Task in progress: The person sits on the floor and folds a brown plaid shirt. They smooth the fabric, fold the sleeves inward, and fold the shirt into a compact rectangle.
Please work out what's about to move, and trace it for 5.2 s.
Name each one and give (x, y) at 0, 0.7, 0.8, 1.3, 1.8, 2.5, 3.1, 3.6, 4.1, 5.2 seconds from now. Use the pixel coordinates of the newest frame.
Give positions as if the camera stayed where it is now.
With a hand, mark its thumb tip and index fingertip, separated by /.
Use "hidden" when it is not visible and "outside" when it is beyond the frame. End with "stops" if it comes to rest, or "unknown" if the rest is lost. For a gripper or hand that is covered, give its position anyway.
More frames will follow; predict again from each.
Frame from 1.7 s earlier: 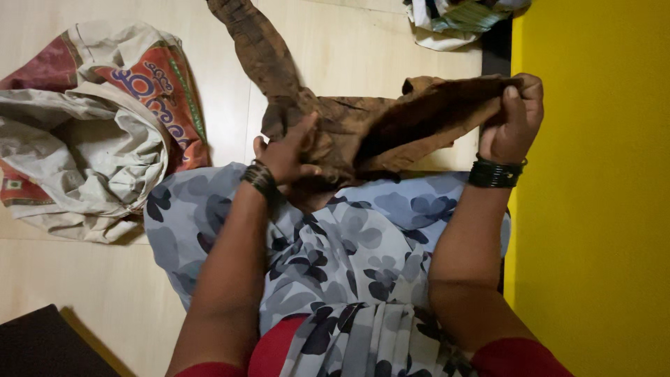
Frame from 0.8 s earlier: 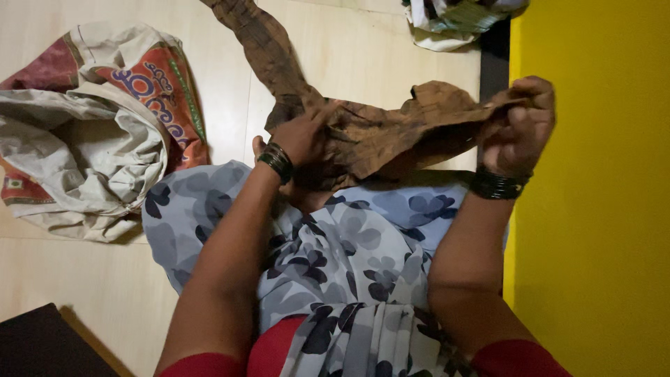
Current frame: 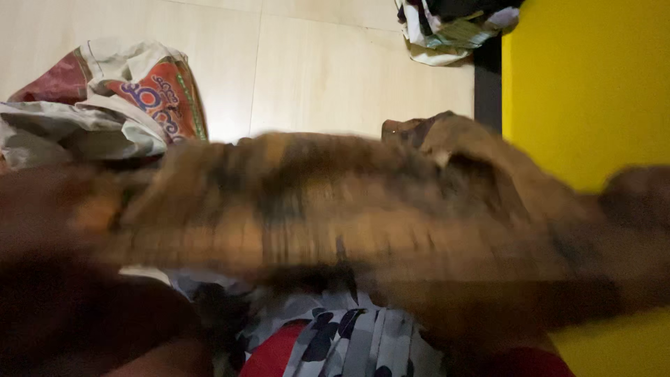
brown plaid shirt: (340, 215) (350, 100) (351, 96) (341, 80) (340, 83) (340, 80) (334, 80) stops
left hand: (146, 235)/(132, 188) (218, 11)/outside (246, 57)/(229, 43) (335, 184)/(333, 168) (329, 177)/(326, 163) (328, 176)/(326, 162) (324, 135)/(316, 127) (337, 145)/(330, 134) (298, 121)/(303, 123) (341, 164)/(348, 153)
right hand: (625, 105)/(633, 94) (516, 17)/(508, 16) (474, 52)/(476, 44) (354, 152)/(360, 141) (359, 149)/(362, 145) (362, 139)/(365, 135) (325, 167)/(326, 154) (344, 141)/(340, 120) (349, 153)/(359, 124) (350, 130)/(360, 122)

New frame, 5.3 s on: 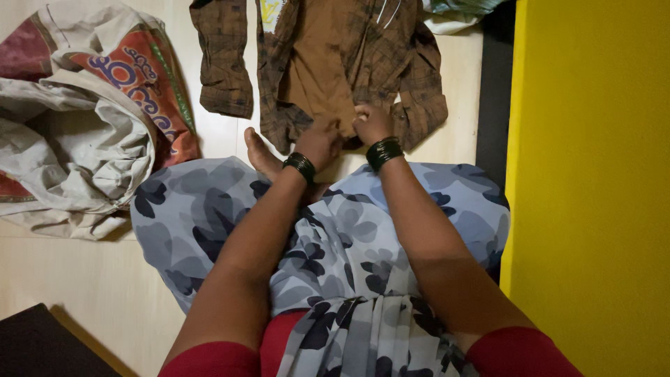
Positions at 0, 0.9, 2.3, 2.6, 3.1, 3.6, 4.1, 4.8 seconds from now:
left hand: (336, 141)/(339, 133) (313, 137)/(312, 120) (294, 98)/(297, 99) (302, 105)/(303, 106) (326, 128)/(321, 127) (322, 119)/(316, 118) (319, 119)/(315, 119) (325, 122)/(324, 126)
right hand: (356, 121)/(355, 112) (352, 123)/(355, 116) (358, 120)/(353, 114) (359, 118)/(352, 107) (340, 126)/(337, 130) (349, 118)/(344, 114) (350, 119)/(343, 112) (335, 129)/(338, 124)

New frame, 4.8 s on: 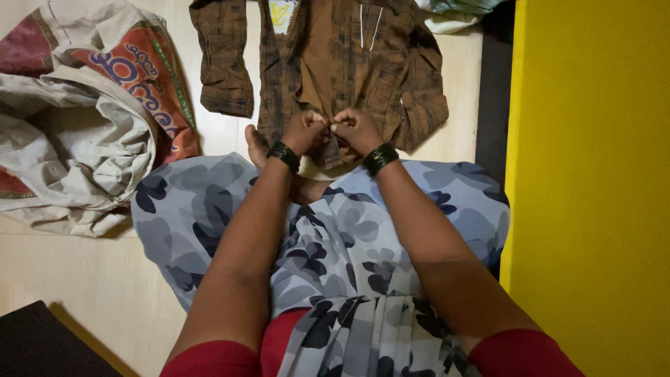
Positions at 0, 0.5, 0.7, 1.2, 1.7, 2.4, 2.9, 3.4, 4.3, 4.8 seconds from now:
brown plaid shirt: (332, 61) (332, 62) (333, 62) (334, 62) (334, 62) (333, 62) (334, 62) (341, 71) (343, 76) (342, 70)
left hand: (324, 122)/(323, 125) (324, 119)/(324, 123) (326, 120)/(324, 125) (329, 122)/(324, 128) (325, 118)/(325, 128) (324, 119)/(325, 124) (327, 130)/(325, 124) (348, 163)/(346, 159) (347, 172)/(343, 167) (326, 130)/(324, 126)
right hand: (334, 128)/(337, 123) (337, 123)/(336, 118) (340, 120)/(335, 117) (332, 131)/(335, 127) (327, 129)/(332, 127) (336, 121)/(335, 119) (336, 126)/(336, 126) (352, 122)/(354, 121) (342, 132)/(351, 125) (343, 123)/(345, 126)

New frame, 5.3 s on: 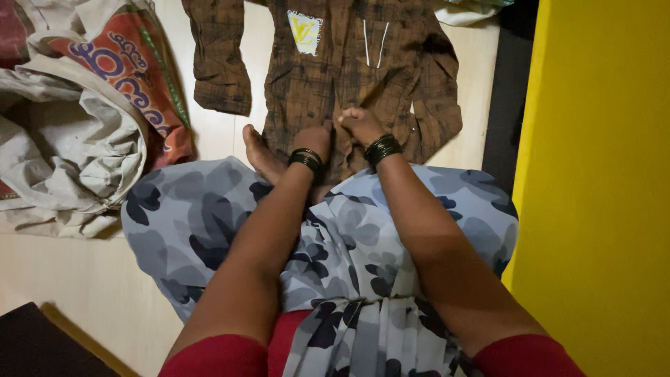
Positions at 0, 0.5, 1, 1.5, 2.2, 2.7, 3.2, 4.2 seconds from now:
left hand: (322, 137)/(324, 130) (325, 134)/(327, 127) (326, 133)/(327, 129) (326, 137)/(327, 131) (322, 128)/(320, 121) (323, 126)/(324, 123) (319, 122)/(319, 121) (325, 128)/(326, 127)
right hand: (339, 117)/(337, 118) (340, 140)/(349, 133) (342, 137)/(353, 129) (339, 134)/(345, 132) (332, 129)/(336, 119) (330, 132)/(333, 124) (332, 125)/(331, 123) (327, 135)/(334, 134)

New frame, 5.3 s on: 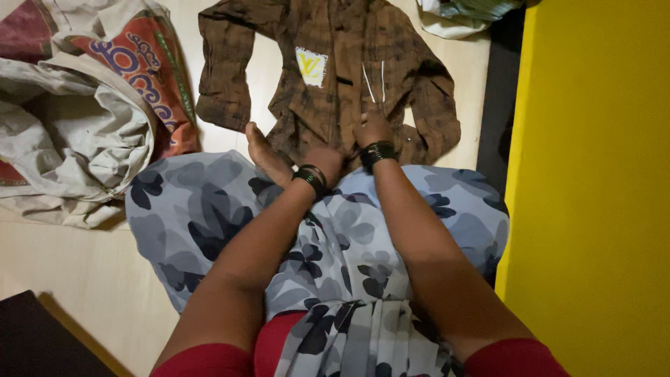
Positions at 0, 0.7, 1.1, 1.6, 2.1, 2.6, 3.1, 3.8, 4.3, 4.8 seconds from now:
left hand: (334, 167)/(335, 164) (324, 122)/(326, 118) (325, 117)/(319, 121) (323, 116)/(320, 118) (333, 117)/(332, 118) (335, 121)/(333, 121) (325, 120)/(327, 123) (349, 146)/(346, 140) (341, 118)/(338, 109) (322, 113)/(317, 114)
right hand: (354, 122)/(359, 121) (353, 118)/(353, 118) (347, 119)/(356, 117) (341, 122)/(345, 117) (344, 122)/(344, 116) (340, 124)/(343, 120) (337, 122)/(338, 122) (345, 114)/(351, 112) (356, 122)/(355, 121) (355, 115)/(354, 116)

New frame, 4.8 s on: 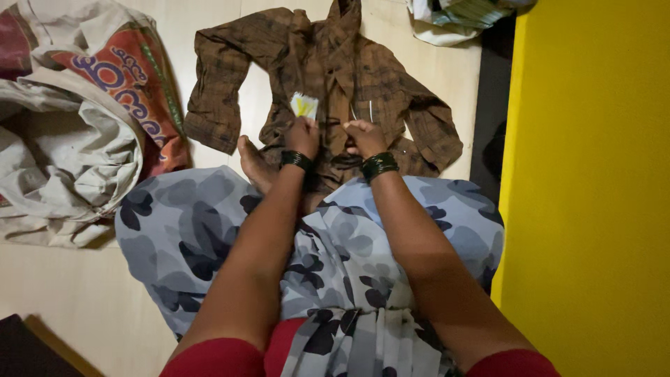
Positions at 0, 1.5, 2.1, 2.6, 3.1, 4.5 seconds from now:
left hand: (314, 124)/(310, 124) (323, 135)/(321, 134) (324, 135)/(318, 135) (327, 138)/(319, 133) (318, 132)/(316, 132) (320, 133)/(315, 133)
right hand: (347, 125)/(346, 126) (338, 129)/(337, 130) (330, 135)/(330, 134) stops

